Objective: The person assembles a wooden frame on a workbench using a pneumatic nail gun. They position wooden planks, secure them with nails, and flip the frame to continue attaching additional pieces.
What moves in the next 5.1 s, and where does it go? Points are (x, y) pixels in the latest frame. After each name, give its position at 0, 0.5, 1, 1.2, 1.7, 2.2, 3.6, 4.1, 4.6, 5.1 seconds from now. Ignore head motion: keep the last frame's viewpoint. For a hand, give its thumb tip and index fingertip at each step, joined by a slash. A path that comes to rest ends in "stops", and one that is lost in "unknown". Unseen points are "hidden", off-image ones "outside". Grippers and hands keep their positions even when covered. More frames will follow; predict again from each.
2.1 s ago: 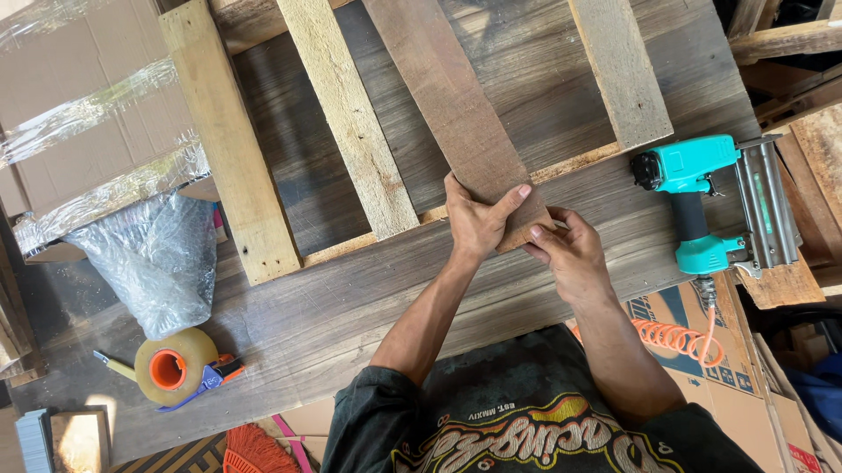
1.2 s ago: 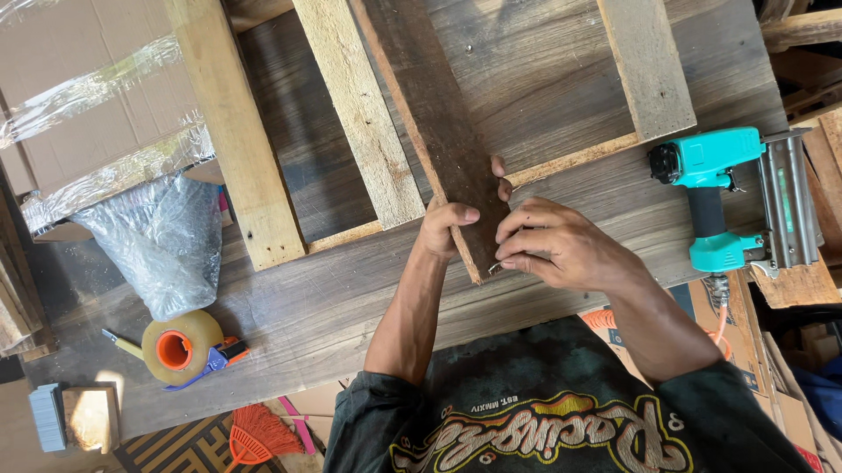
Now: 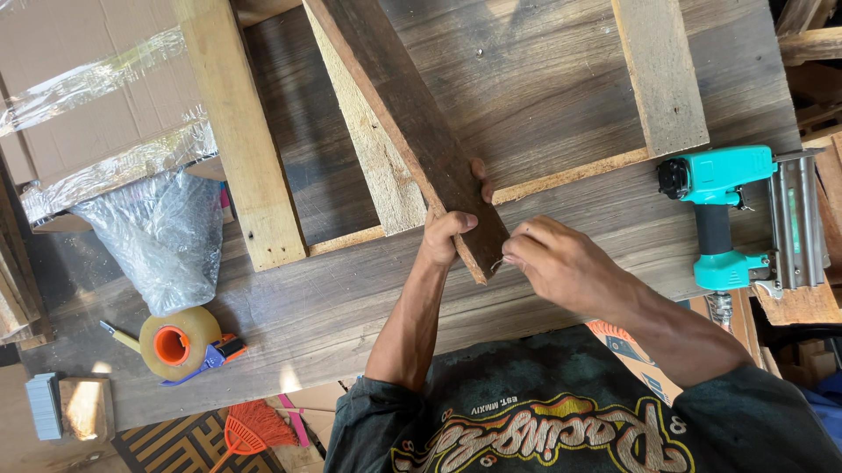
reddish-brown wooden plank: (392, 99) (332, 110) (271, 109) (273, 106) (383, 68) (483, 47) (494, 51) (495, 44) (493, 38) (489, 36)
left hand: (476, 229)/(484, 169) (466, 233)/(455, 159) (466, 236)/(422, 146) (462, 232)/(439, 161) (483, 166)/(407, 128) (509, 138)/(470, 117) (520, 198)/(494, 142) (523, 202)/(489, 137) stops
right hand: (510, 258)/(504, 252) (509, 249)/(495, 234) (498, 237)/(487, 226) (499, 236)/(482, 222) (507, 225)/(522, 160) (524, 133)/(531, 105) (547, 193)/(548, 125) (549, 196)/(550, 122) (541, 190)/(544, 117) (541, 189)/(544, 116)

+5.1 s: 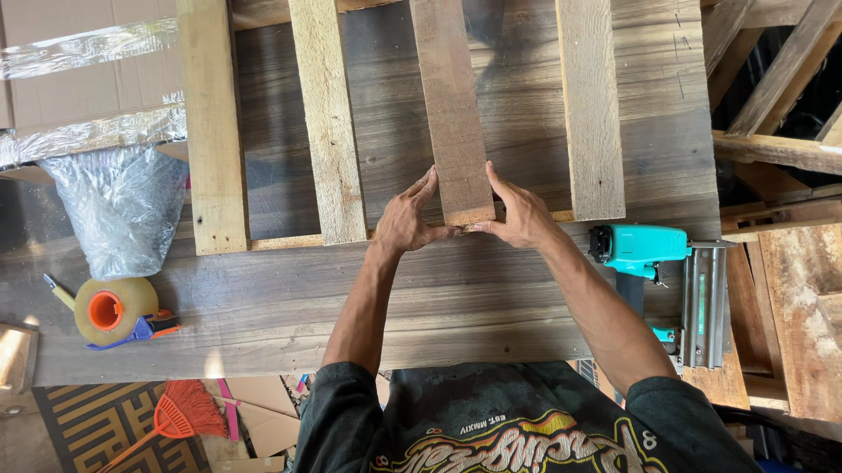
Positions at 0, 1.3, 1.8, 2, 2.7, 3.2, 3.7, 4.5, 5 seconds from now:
reddish-brown wooden plank: (447, 81) (447, 89) (448, 97) (449, 98) (444, 95) (432, 86) (400, 87) (428, 81) (445, 80)
left hand: (454, 236)/(438, 168) (452, 234)/(435, 169) (452, 232)/(432, 167) (450, 214)/(432, 169) (463, 192)/(433, 161) (471, 187)/(426, 156) (419, 179)/(412, 171) (438, 165)/(431, 143) (470, 230)/(431, 169)
right hand: (475, 228)/(489, 162) (471, 227)/(487, 168) (474, 228)/(487, 172) (479, 223)/(486, 172) (487, 225)/(484, 177) (472, 244)/(455, 203) (447, 235)/(448, 187) (472, 202)/(481, 162) (471, 197)/(483, 165)

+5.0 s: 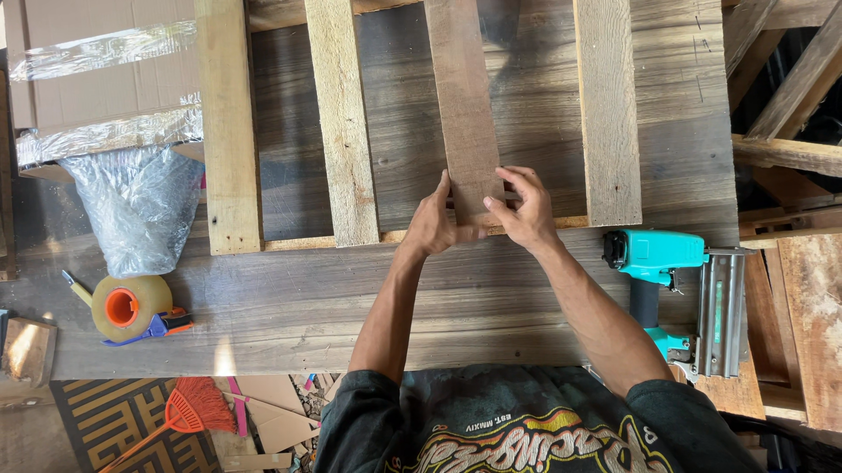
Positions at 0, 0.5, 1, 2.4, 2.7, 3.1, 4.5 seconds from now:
reddish-brown wooden plank: (460, 84) (458, 93) (465, 93) (455, 106) stops
left hand: (484, 235)/(445, 173) (467, 238)/(438, 169) (470, 238)/(442, 167) (369, 253)/(320, 174) (357, 255)/(335, 186) stops
right hand: (485, 202)/(498, 170) (483, 211)/(490, 177) (487, 209)/(493, 175) (381, 206)/(405, 168) (364, 182)/(383, 161) (365, 183)/(382, 158) (366, 253)/(370, 193)

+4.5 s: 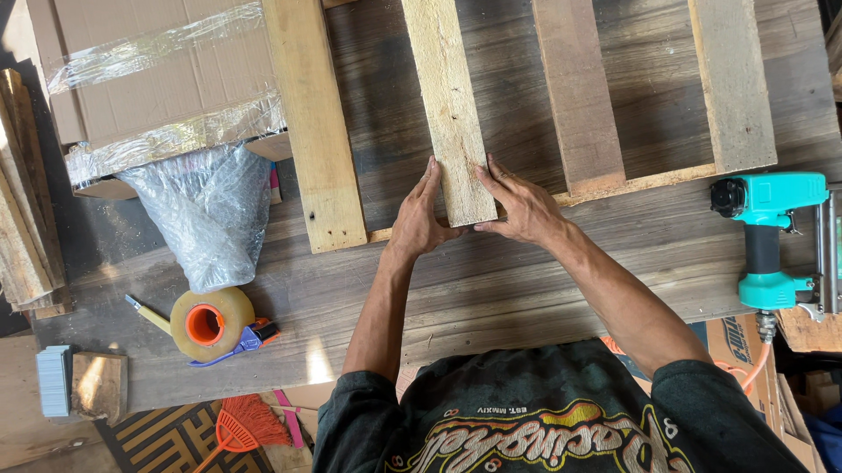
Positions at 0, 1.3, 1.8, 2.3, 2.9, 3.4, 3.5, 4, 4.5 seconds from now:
reddish-brown wooden plank: (574, 63) (574, 63) (574, 63) (574, 63) (574, 63) (581, 43) (577, 47) (577, 44) (594, 39)
left hand: (464, 235)/(437, 162) (465, 236)/(435, 161) (465, 235)/(434, 162) (464, 234)/(434, 160) (520, 222)/(487, 158) (586, 210)/(548, 141) (583, 209)/(549, 143) (589, 210)/(566, 147) (605, 202)/(582, 140)
right hand: (476, 232)/(475, 168) (470, 233)/(473, 169) (471, 233)/(472, 172) (471, 232)/(471, 172) (586, 199)/(623, 129) (612, 196)/(622, 131) (607, 174)/(616, 123) (603, 134)/(609, 106) (613, 131)/(619, 101)

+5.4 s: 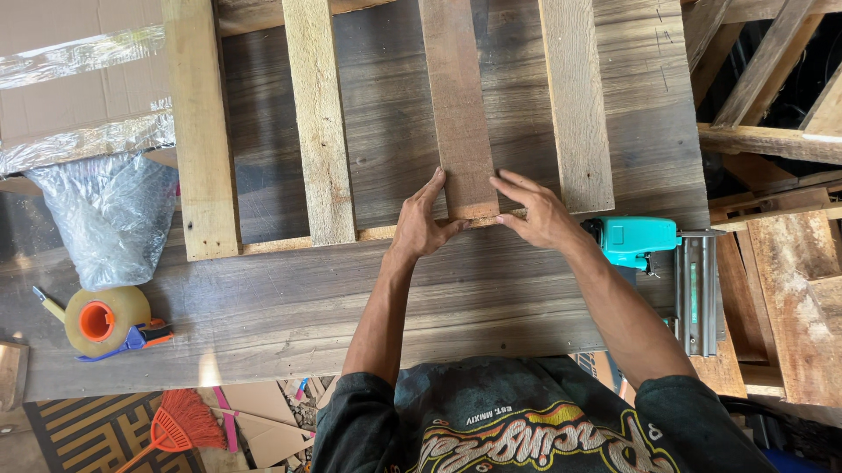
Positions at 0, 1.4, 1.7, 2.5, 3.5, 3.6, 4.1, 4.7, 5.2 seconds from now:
reddish-brown wooden plank: (455, 79) (450, 84) (451, 82) (450, 83) (452, 102) stops
turquoise pneumatic nail gun: (650, 276) (650, 276) (650, 276) (650, 276) (650, 276) (650, 276) (653, 275) (690, 288) (593, 202)
left hand: (466, 227)/(443, 172) (462, 227)/(443, 174) (463, 228)/(444, 175) (463, 227)/(445, 176) (554, 259)/(554, 217) (580, 279)/(588, 238) (593, 296)/(596, 240) (481, 168)/(484, 144) (466, 186)/(471, 166)
right hand: (500, 215)/(491, 174) (495, 218)/(479, 195) (497, 219)/(481, 195) (495, 220)/(480, 197) (590, 235)/(601, 254) (600, 264)/(632, 255) (612, 297)/(657, 267) (724, 280)/(691, 281) (615, 242)/(620, 244)

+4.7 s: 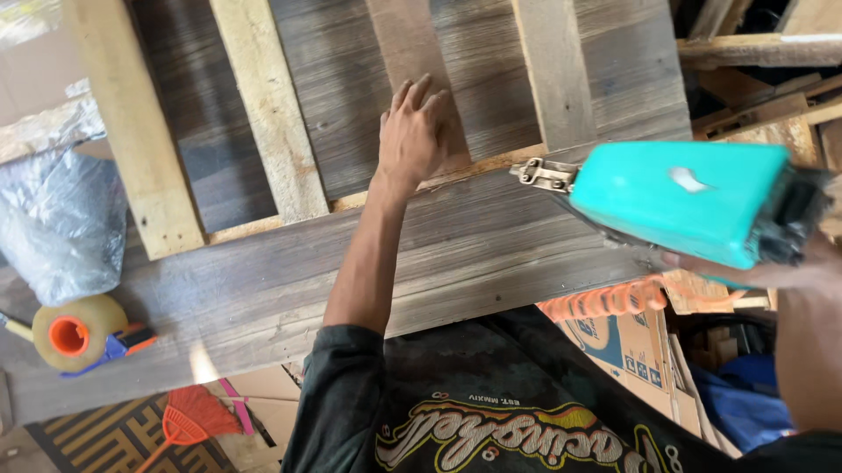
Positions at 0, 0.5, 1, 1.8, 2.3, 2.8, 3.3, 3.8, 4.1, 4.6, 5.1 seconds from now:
turquoise pneumatic nail gun: (678, 217) (570, 140) (561, 130) (578, 143) (632, 177) (534, 215) (384, 227) (327, 229) (325, 227) (328, 224) (369, 222)
left hand: (450, 117)/(449, 90) (437, 140)/(439, 118) (432, 138)/(436, 123) (436, 140)/(435, 120) (436, 145)/(435, 115) (343, 158)/(328, 129) (316, 185)/(310, 163) (316, 184)/(310, 172) (318, 185)/(311, 170) (306, 178)/(309, 170) (315, 184)/(311, 170)
right hand: (711, 204)/(678, 210) (598, 179)/(603, 181) (579, 173)/(597, 178) (590, 189)/(600, 190) (621, 212)/(629, 184) (537, 256)/(527, 201) (412, 261)/(420, 272) (360, 262)/(365, 264) (357, 260)/(357, 256) (354, 256)/(345, 223) (395, 258)/(396, 253)

